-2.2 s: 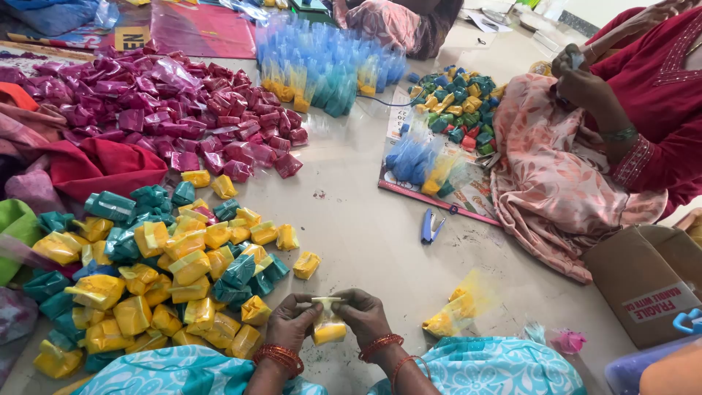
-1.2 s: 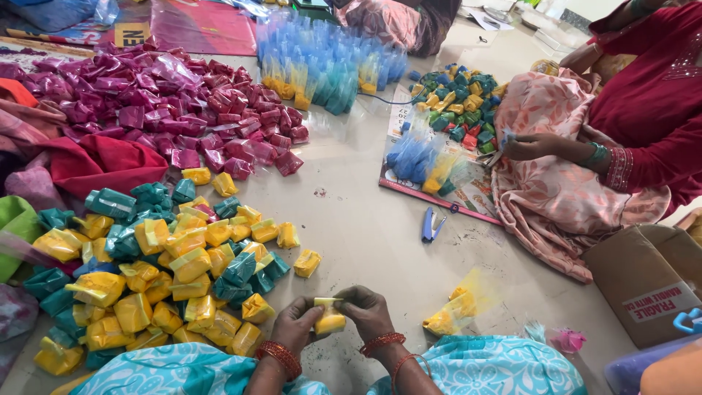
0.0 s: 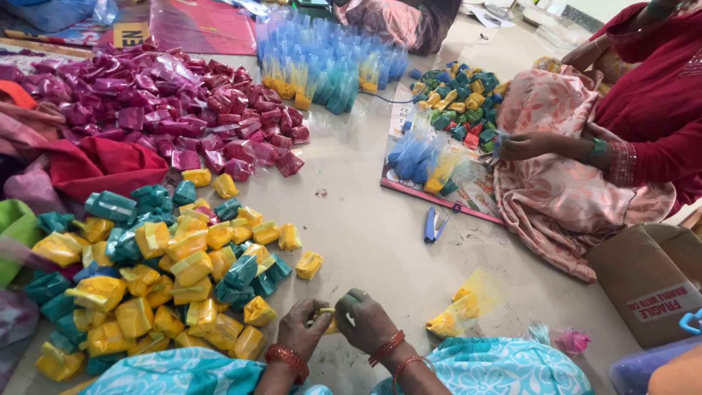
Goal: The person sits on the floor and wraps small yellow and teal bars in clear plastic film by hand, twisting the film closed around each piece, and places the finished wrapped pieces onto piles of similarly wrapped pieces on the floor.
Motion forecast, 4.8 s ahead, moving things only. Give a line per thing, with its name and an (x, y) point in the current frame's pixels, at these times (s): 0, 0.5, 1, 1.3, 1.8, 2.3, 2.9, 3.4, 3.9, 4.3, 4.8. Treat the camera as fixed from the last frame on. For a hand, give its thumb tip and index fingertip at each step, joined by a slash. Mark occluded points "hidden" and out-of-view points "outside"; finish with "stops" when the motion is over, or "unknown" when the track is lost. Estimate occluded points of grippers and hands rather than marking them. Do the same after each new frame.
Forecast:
yellow packet in clear film: (330, 321) (331, 307) (327, 312) (327, 320) (328, 327) (326, 329) (328, 330) (171, 239) (120, 225) stops
blue stapler: (433, 227) (433, 227) (384, 250) (379, 272) (357, 287) (331, 318) (328, 321) (376, 263) stops
yellow packet in clear film: (443, 324) (443, 324) (443, 324) (443, 324) (443, 324) (443, 324) (443, 324) (443, 324) (383, 302) (324, 320) (326, 327)
left hand: (328, 314)/(325, 308) (326, 304)/(322, 299) (324, 311)/(317, 305) (320, 319)/(318, 314) (321, 326)/(320, 319) (317, 327)/(322, 319) (310, 327)/(317, 316) (200, 258)/(168, 245) (321, 309)/(329, 308) (294, 304)/(321, 297) (269, 313)/(282, 312)
right hand: (339, 315)/(340, 312) (418, 250)/(430, 256) (375, 266)/(396, 248) (384, 266)/(390, 261) (352, 296)/(359, 274) (333, 333)/(331, 303) (335, 329)/(335, 316) (414, 270)/(411, 259) (406, 294)/(403, 293) (345, 315)/(344, 320) (363, 354)/(356, 334)

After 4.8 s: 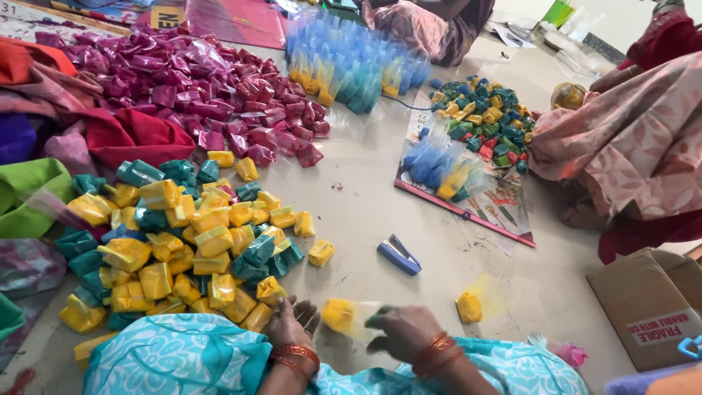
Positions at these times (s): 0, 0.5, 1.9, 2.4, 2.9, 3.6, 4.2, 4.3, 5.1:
yellow packet in clear film: (339, 315) (333, 316) (367, 319) (339, 317) (352, 299) (361, 290) (375, 279) (361, 290) (369, 292)
left hand: (280, 298)/(292, 299) (300, 286)/(343, 297) (301, 305)/(315, 308) (315, 293)/(341, 298) (293, 299)/(309, 302) (298, 299)/(313, 303) stops
right hand: (373, 345)/(367, 325) (359, 305)/(353, 302) (384, 296)/(379, 298) (364, 307)/(361, 305) (365, 304)/(368, 289) (363, 296)/(377, 282) (392, 280)/(395, 270) (363, 292)/(375, 288) (382, 286)/(377, 287)

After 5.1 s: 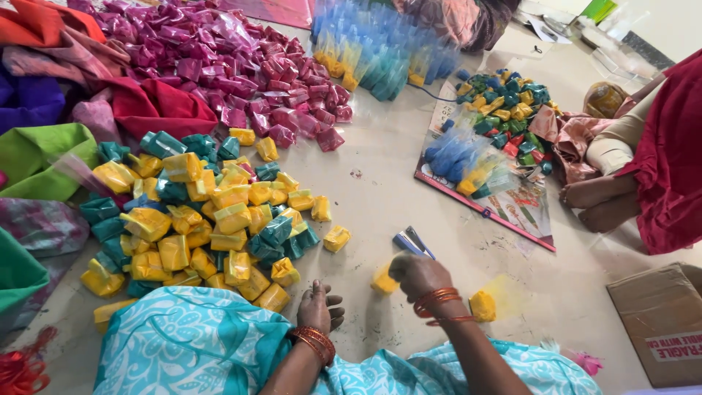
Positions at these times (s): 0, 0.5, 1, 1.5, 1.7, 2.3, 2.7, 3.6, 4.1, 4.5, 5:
yellow packet in clear film: (385, 281) (378, 280) (387, 273) (356, 298) (361, 303) (374, 319) (387, 322) (363, 309) (364, 326) (357, 319) (353, 314)
left hand: (315, 281)/(328, 288) (316, 281)/(329, 288) (318, 280)/(331, 287) (338, 270)/(356, 270) (356, 277)/(366, 271) (369, 297)/(381, 292) (376, 312)/(388, 306) (351, 285)/(357, 278) (350, 286)/(369, 280) (342, 282)/(357, 273) (347, 285)/(350, 280)
right hand: (398, 275)/(393, 276) (380, 288)/(392, 275) (411, 273)/(410, 263) (390, 286)/(387, 287) (393, 284)/(392, 248) (388, 288)/(393, 283) (387, 287)/(388, 283) (368, 294)/(385, 279) (381, 290)/(381, 273) (391, 275)/(394, 269) (364, 296)/(368, 283)

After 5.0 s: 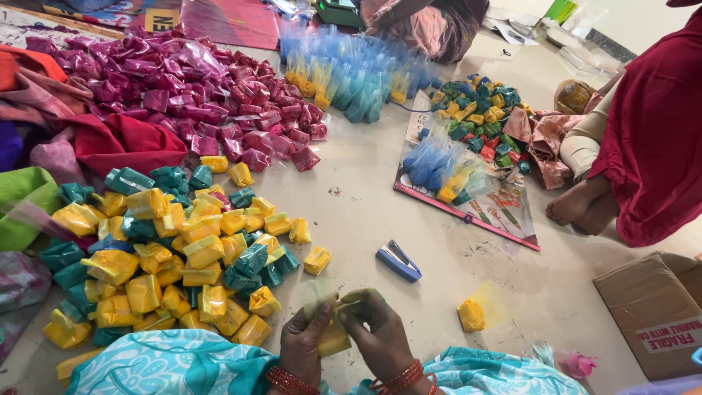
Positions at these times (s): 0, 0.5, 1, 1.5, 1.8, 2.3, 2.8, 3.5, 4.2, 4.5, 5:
yellow packet in clear film: (333, 337) (325, 326) (338, 329) (335, 325) (340, 326) (351, 335) (358, 341) (343, 333) (345, 316) (345, 322) (343, 323)
left hand: (326, 307)/(330, 301) (315, 303)/(320, 298) (340, 313)/(337, 303) (325, 304)/(333, 305) (346, 313)/(337, 297) (345, 317)/(354, 316) (360, 331)/(359, 326) (338, 315)/(333, 315) (338, 316)/(334, 302) (334, 314)/(334, 307) (335, 317)/(330, 309)
right hand: (342, 317)/(346, 303) (330, 337)/(338, 318) (346, 316)/(355, 308) (354, 309)/(355, 301) (358, 306)/(364, 298) (358, 306)/(362, 302) (360, 313)/(365, 309) (349, 325)/(352, 307) (349, 312)/(353, 298) (349, 316)/(356, 303) (347, 320)/(355, 307)

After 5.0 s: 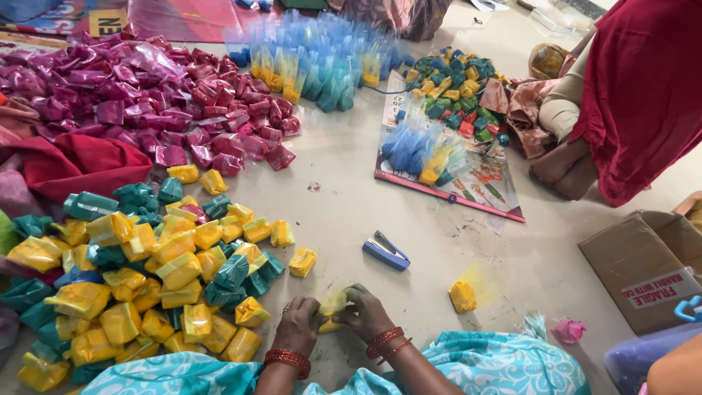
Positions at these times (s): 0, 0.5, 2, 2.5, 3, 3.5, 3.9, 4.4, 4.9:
yellow packet in clear film: (331, 321) (331, 322) (327, 328) (339, 335) (340, 337) (339, 339) (340, 338) (343, 342) (345, 341)
left hand: (323, 317)/(317, 309) (320, 314)/(314, 310) (322, 311)/(321, 308) (333, 319)/(332, 315) (334, 318)/(333, 314) (335, 312)/(337, 310) (334, 313)/(335, 311) (344, 320)/(342, 313) (342, 318)/(343, 312)
right hand: (334, 318)/(341, 304) (334, 314)/(344, 304) (337, 309)/(338, 306) (345, 298)/(350, 290) (351, 304)/(354, 299) (346, 299)/(349, 294) (344, 299)/(350, 293) (343, 296)/(346, 288) (344, 287)/(347, 280)

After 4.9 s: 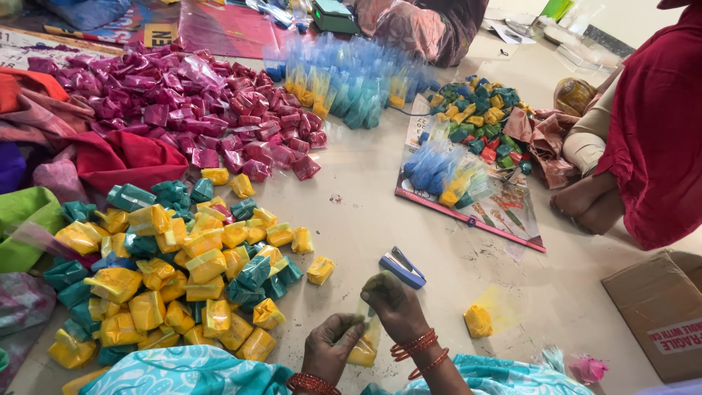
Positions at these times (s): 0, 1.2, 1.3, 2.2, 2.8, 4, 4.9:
yellow packet in clear film: (362, 351) (344, 341) (339, 336) (333, 343) (329, 339) (325, 325) (329, 317)
left hand: (360, 327)/(361, 322) (340, 318)/(339, 316) (330, 312)/(330, 313) (324, 312)/(327, 305) (313, 309)/(319, 304) (320, 310)/(323, 309) (330, 310)/(327, 310)
right hand: (365, 296)/(368, 289) (391, 281)/(388, 266) (361, 309)/(363, 296) (349, 322)/(345, 321) (344, 324)/(345, 323) (335, 332)/(339, 327) (340, 326)/(347, 318)

